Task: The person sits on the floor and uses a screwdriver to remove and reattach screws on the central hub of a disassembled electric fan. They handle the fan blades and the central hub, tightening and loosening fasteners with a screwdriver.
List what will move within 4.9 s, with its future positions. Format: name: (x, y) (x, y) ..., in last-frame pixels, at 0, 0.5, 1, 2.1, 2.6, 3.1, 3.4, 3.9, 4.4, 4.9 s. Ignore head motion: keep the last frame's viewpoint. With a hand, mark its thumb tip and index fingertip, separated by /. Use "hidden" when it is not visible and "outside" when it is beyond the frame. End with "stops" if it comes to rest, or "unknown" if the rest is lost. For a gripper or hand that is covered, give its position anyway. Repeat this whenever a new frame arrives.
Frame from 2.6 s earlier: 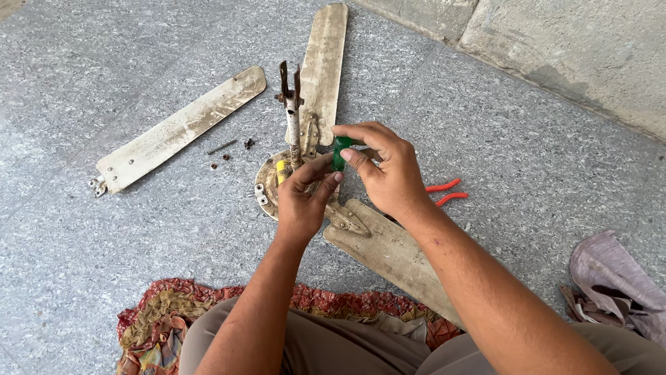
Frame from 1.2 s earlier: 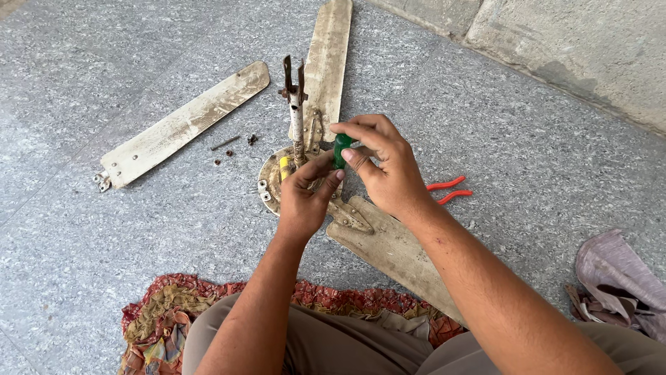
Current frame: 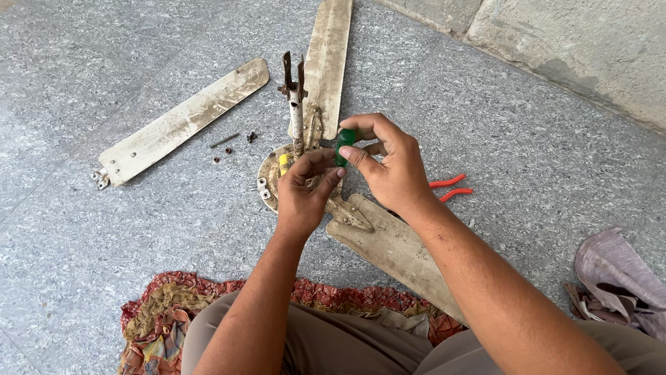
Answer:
right hand: (342, 149)/(341, 131) (339, 152)/(335, 126) (337, 156)/(334, 129) (342, 149)/(338, 124) (345, 146)/(329, 120) (340, 152)/(342, 128) (335, 154)/(335, 132) (345, 147)/(334, 124) (337, 151)/(337, 133) (347, 145)/(338, 120)

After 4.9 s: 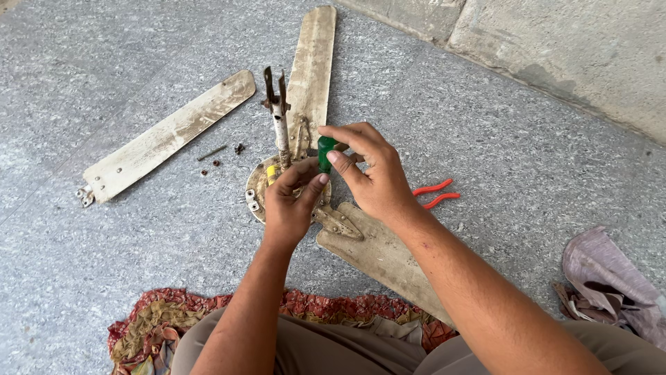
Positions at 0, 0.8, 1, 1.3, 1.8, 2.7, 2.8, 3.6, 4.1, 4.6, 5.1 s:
right hand: (330, 155)/(320, 130) (326, 155)/(328, 133) (321, 155)/(328, 140) (327, 153)/(325, 132) (325, 161)/(328, 137) (325, 159)/(325, 138) (326, 159)/(324, 137) (321, 162)/(318, 140) (322, 162)/(319, 140) (326, 162)/(325, 143) (323, 159)/(320, 135)

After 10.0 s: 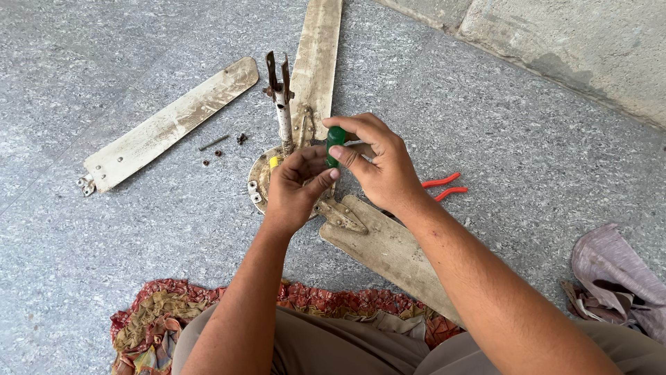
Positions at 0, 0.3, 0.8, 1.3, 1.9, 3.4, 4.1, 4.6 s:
green-handled screwdriver: (333, 157) (330, 159) (330, 160) (334, 158) (339, 155) (425, 148) (420, 142) (427, 156)
left hand: (335, 174)/(331, 154) (336, 174)/(332, 159) (335, 174)/(332, 158) (333, 174)/(330, 157) (334, 175)/(328, 158) (366, 150)/(374, 149) (362, 171)/(366, 157) (328, 197)/(330, 186)
right hand: (333, 151)/(325, 125) (331, 155)/(323, 129) (330, 154)/(319, 129) (335, 148)/(326, 128) (342, 141)/(335, 126) (458, 144)/(465, 140) (419, 140)/(425, 127) (351, 182)/(350, 162)

